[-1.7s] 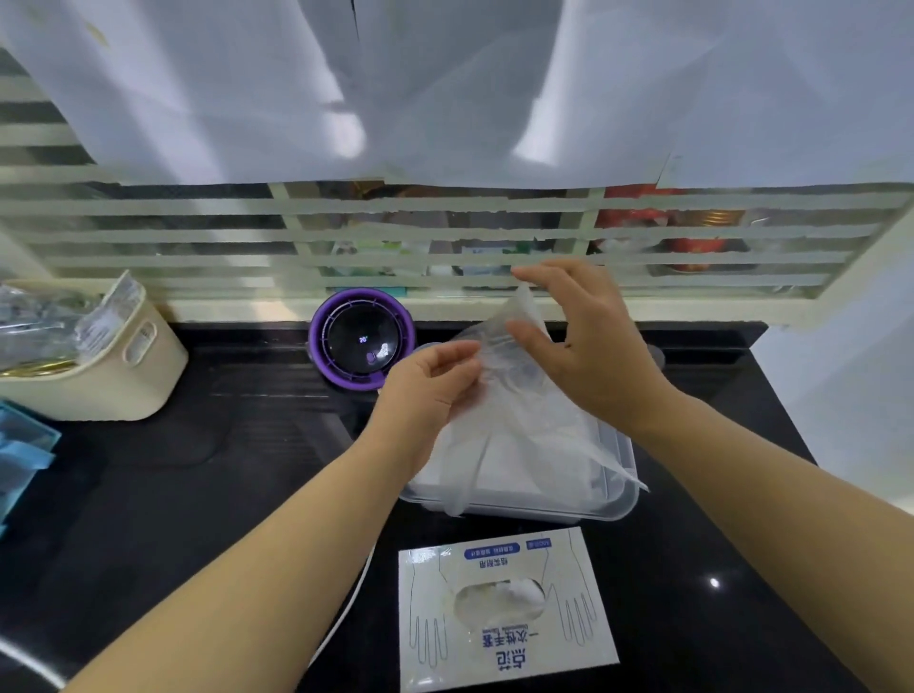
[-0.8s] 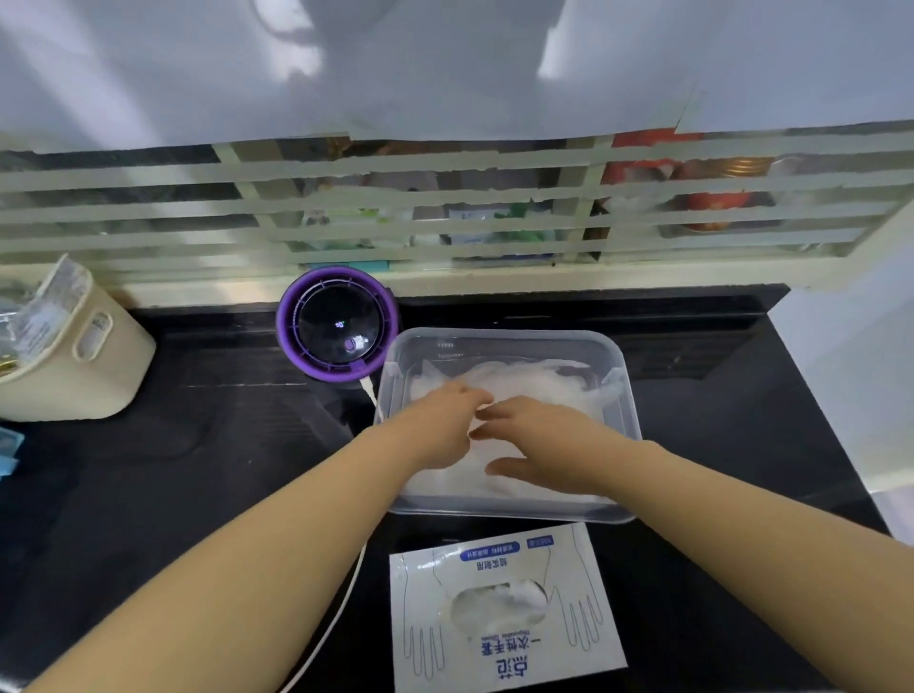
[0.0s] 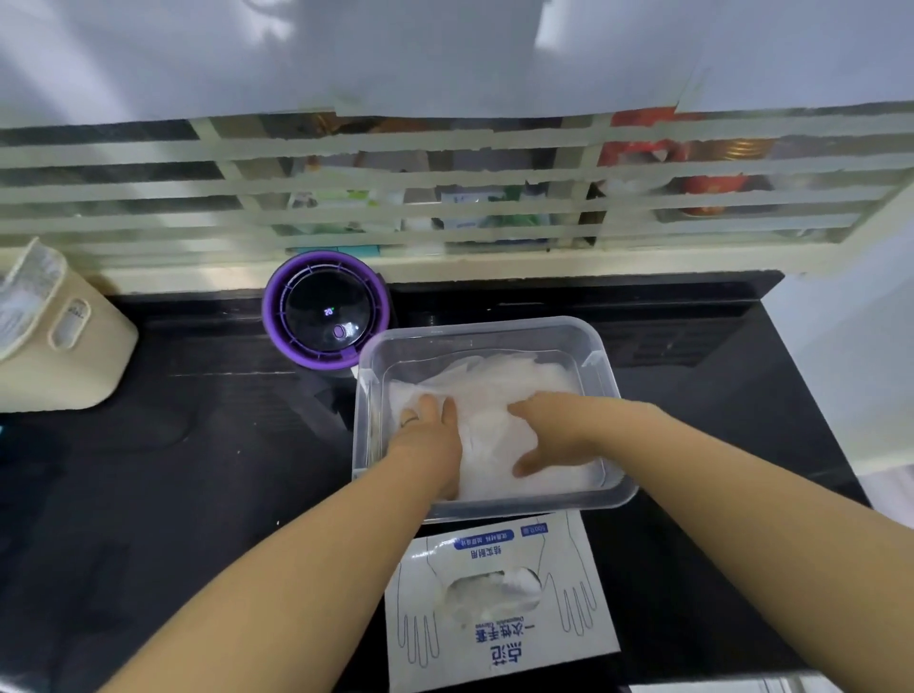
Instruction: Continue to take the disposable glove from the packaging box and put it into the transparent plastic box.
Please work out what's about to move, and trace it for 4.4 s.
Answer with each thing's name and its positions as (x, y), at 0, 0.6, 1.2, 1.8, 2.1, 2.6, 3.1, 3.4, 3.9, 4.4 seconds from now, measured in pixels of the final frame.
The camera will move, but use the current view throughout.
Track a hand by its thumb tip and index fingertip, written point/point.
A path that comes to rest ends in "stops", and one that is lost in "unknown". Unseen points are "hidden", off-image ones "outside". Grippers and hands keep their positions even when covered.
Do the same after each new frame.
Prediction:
clear disposable glove: hidden hidden hidden hidden hidden hidden (482, 599) (466, 579) (573, 477) (527, 396)
left hand: (435, 473)/(446, 388) (442, 431)/(459, 394) (459, 647)/(468, 588) (462, 644)/(482, 562) (458, 645)/(474, 563) (461, 647)/(467, 558) (461, 651)/(462, 543) (458, 656)/(460, 563) (368, 504)/(402, 468) (448, 348)/(464, 344)
right hand: (510, 466)/(502, 401) (514, 494)/(498, 479) (528, 600)/(495, 600) (516, 640)/(495, 590) (497, 616)/(472, 586) (502, 586)/(455, 572) (489, 567)/(494, 571) (512, 525)/(510, 532) (532, 364)/(521, 366) (518, 319)/(496, 297)

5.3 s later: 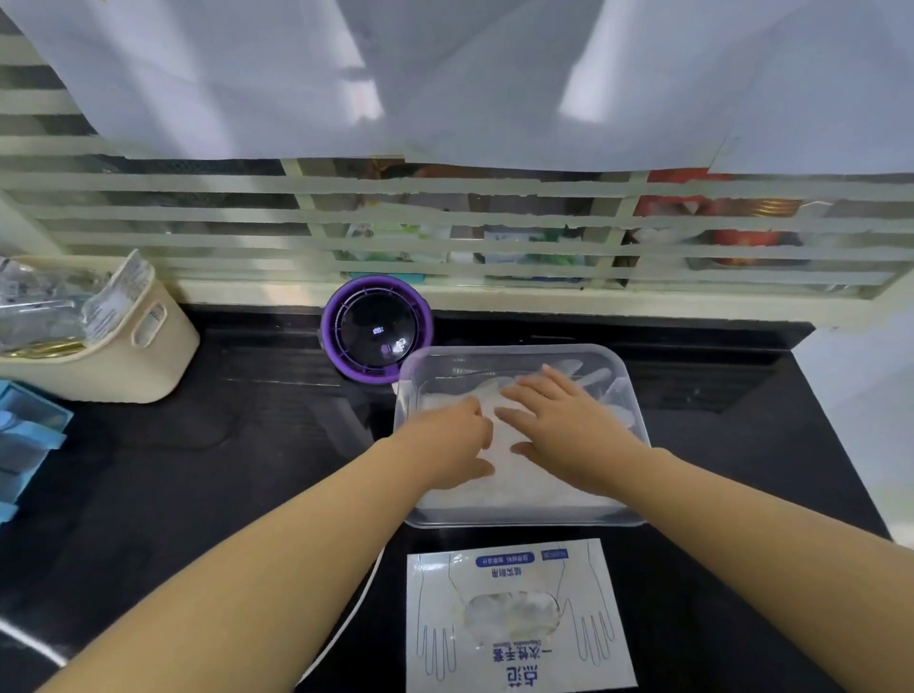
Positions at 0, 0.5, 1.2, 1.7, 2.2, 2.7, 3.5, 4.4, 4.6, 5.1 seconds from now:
clear disposable glove: hidden hidden hidden hidden hidden hidden (506, 592) (532, 447) (510, 439) (491, 430)
left hand: (491, 463)/(486, 435) (486, 492)/(468, 432) (476, 466)/(476, 439) (466, 656)/(485, 597) (461, 671)/(484, 585) (461, 670)/(492, 576) (461, 666)/(470, 570) (466, 405)/(472, 370) (442, 422)/(449, 388) (444, 440)/(436, 398)
right hand: (512, 452)/(494, 415) (539, 486)/(544, 400) (540, 460)/(518, 450) (560, 608)/(511, 590) (538, 650)/(505, 595) (519, 610)/(481, 583) (540, 535)/(537, 548) (520, 395)/(490, 367) (533, 405)/(505, 371) (497, 429)/(483, 400)

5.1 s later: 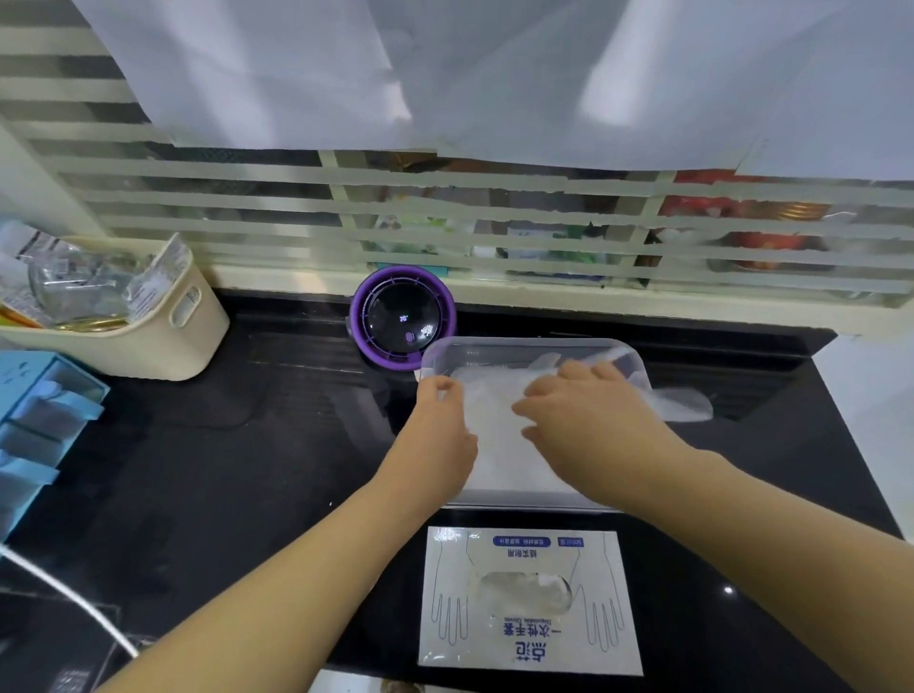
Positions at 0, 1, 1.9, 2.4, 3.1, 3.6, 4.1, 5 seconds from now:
left hand: (465, 424)/(458, 384) (487, 468)/(496, 422) (510, 487)/(495, 416) (505, 484)/(476, 403) (483, 499)/(502, 502) (479, 650)/(503, 583) (482, 649)/(509, 559) (477, 659)/(489, 552)
right hand: (517, 415)/(504, 388) (531, 443)/(543, 394) (502, 462)/(495, 448) (545, 484)/(540, 460) (567, 593)/(539, 589) (570, 628)/(530, 590) (513, 597)/(489, 570) (531, 557)/(524, 570)

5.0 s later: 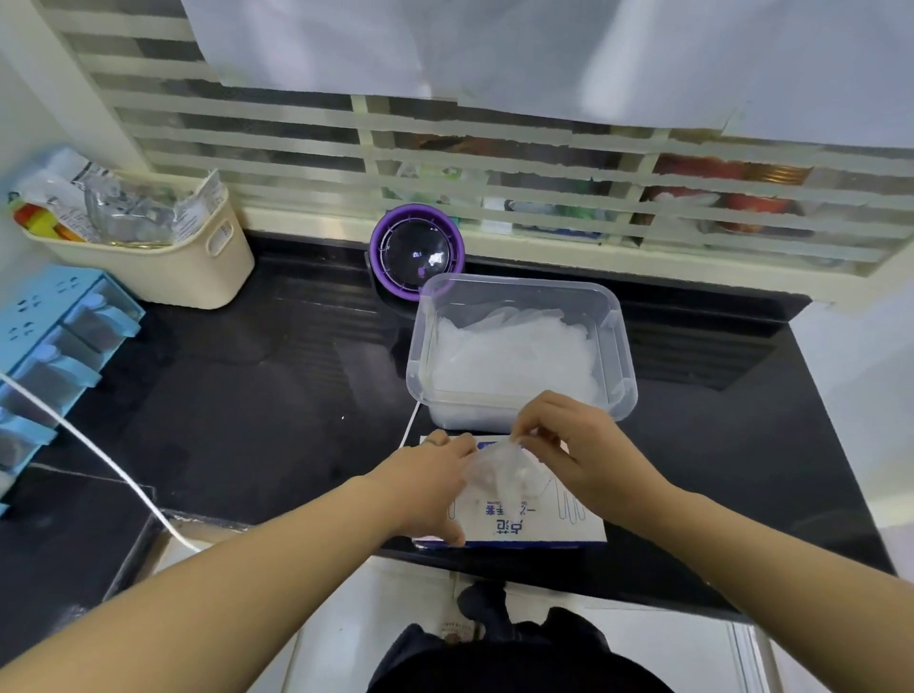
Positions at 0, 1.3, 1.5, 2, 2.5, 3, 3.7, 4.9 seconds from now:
clear disposable glove: (503, 469) (550, 307) (508, 319) (511, 314) (520, 333) (508, 363) (504, 368) hidden
left hand: (466, 533)/(482, 455) (477, 292)/(502, 335) (511, 236)/(534, 284) (492, 303)/(498, 297) (484, 303)/(495, 282) (480, 401)/(488, 349) (460, 391)/(479, 350) (478, 454)/(489, 459)
right hand: (519, 434)/(512, 443) (552, 296)/(543, 303) (587, 316)/(511, 279) (519, 313)/(491, 244) (477, 397)/(471, 333) (524, 392)/(515, 333) (510, 340)/(497, 346) (537, 498)/(523, 510)

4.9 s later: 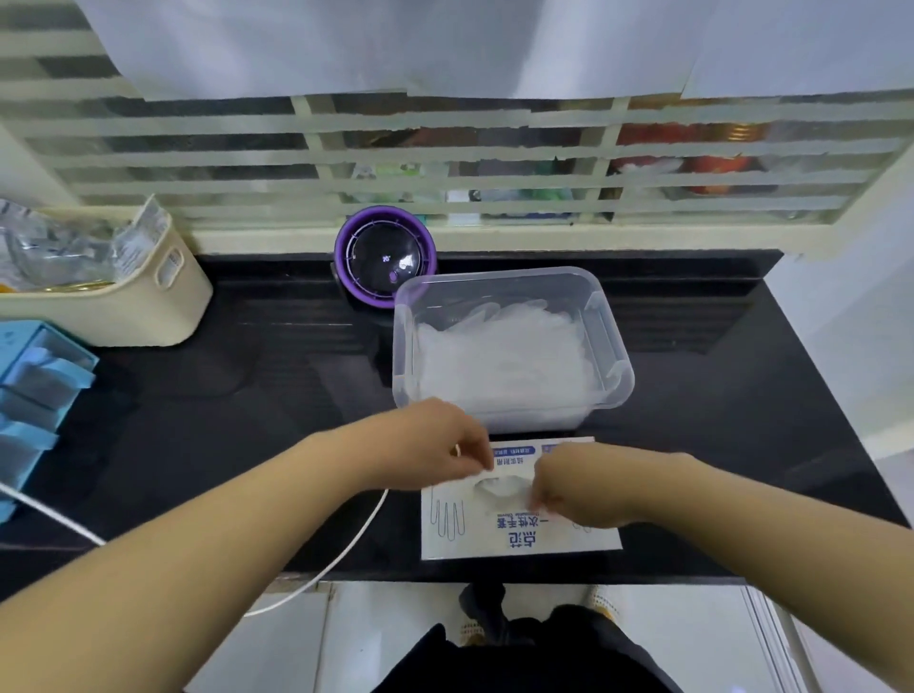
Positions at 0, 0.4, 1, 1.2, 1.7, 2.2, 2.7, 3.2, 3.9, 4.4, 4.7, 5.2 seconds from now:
clear disposable glove: hidden hidden hidden hidden hidden hidden hidden (499, 471) (531, 306) (478, 309) (473, 300) (491, 332)
left hand: (483, 461)/(495, 464) (462, 544)/(495, 481) (462, 548)/(503, 480) (461, 548)/(504, 480) (464, 547)/(499, 458) (472, 543)/(499, 450) (469, 545)/(485, 437) (466, 546)/(485, 437) (482, 478)/(490, 409) (474, 287)/(500, 280) (451, 291)/(469, 285) (456, 267)/(469, 227)
right hand: (550, 496)/(536, 509) (535, 505)/(510, 483) (525, 531)/(501, 478) (515, 524)/(517, 499) (532, 488)/(512, 482) (516, 493)/(488, 473) (507, 521)/(511, 515) (487, 474)/(487, 445) (518, 253)/(506, 258) (524, 297)/(470, 272) (485, 287)/(465, 252) (488, 376)/(471, 346)

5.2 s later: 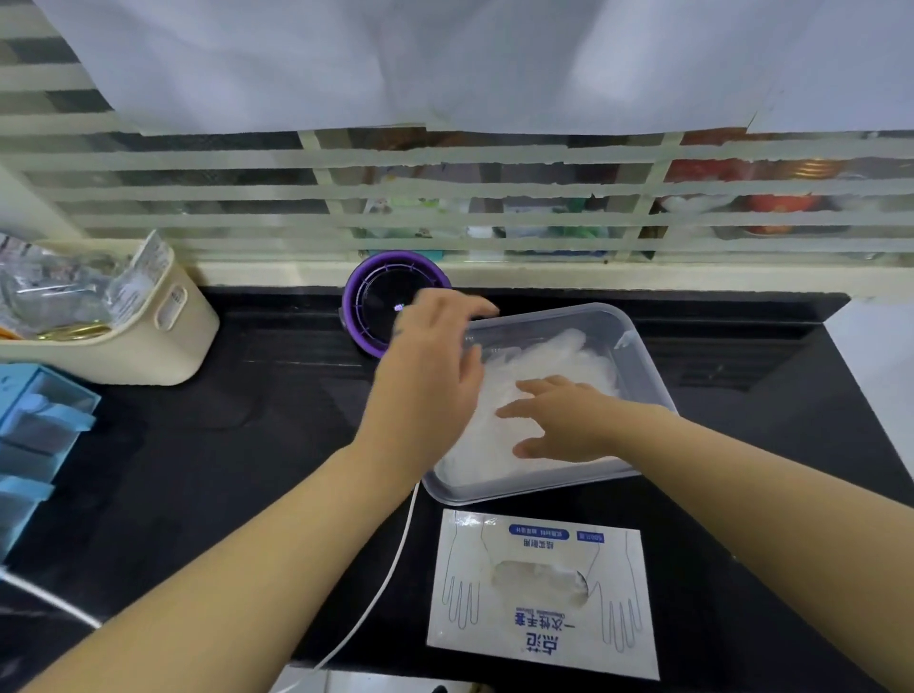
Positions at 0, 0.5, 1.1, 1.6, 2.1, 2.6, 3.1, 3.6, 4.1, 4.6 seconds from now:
clear disposable glove: (514, 393) (521, 386) (522, 417) (531, 424) (528, 420) hidden hidden hidden hidden hidden
clear disposable glove: hidden hidden hidden hidden hidden hidden hidden hidden (517, 591) (564, 475)
left hand: (476, 340)/(493, 295) (493, 436)/(484, 429) (493, 474)/(487, 383) (482, 479)/(486, 395) (464, 455)/(462, 453) (499, 503)/(523, 497) (486, 613)/(518, 574) (483, 612)/(514, 565) (482, 628)/(511, 572) (503, 643)/(518, 593)
right hand: (509, 446)/(491, 405) (526, 383)/(536, 370) (549, 475)/(530, 383) (569, 396)/(551, 387) (558, 434)/(563, 427) (547, 606)/(549, 603) (561, 638)/(545, 596) (545, 580)/(508, 552) (526, 584)/(529, 592) (629, 397)/(606, 401)

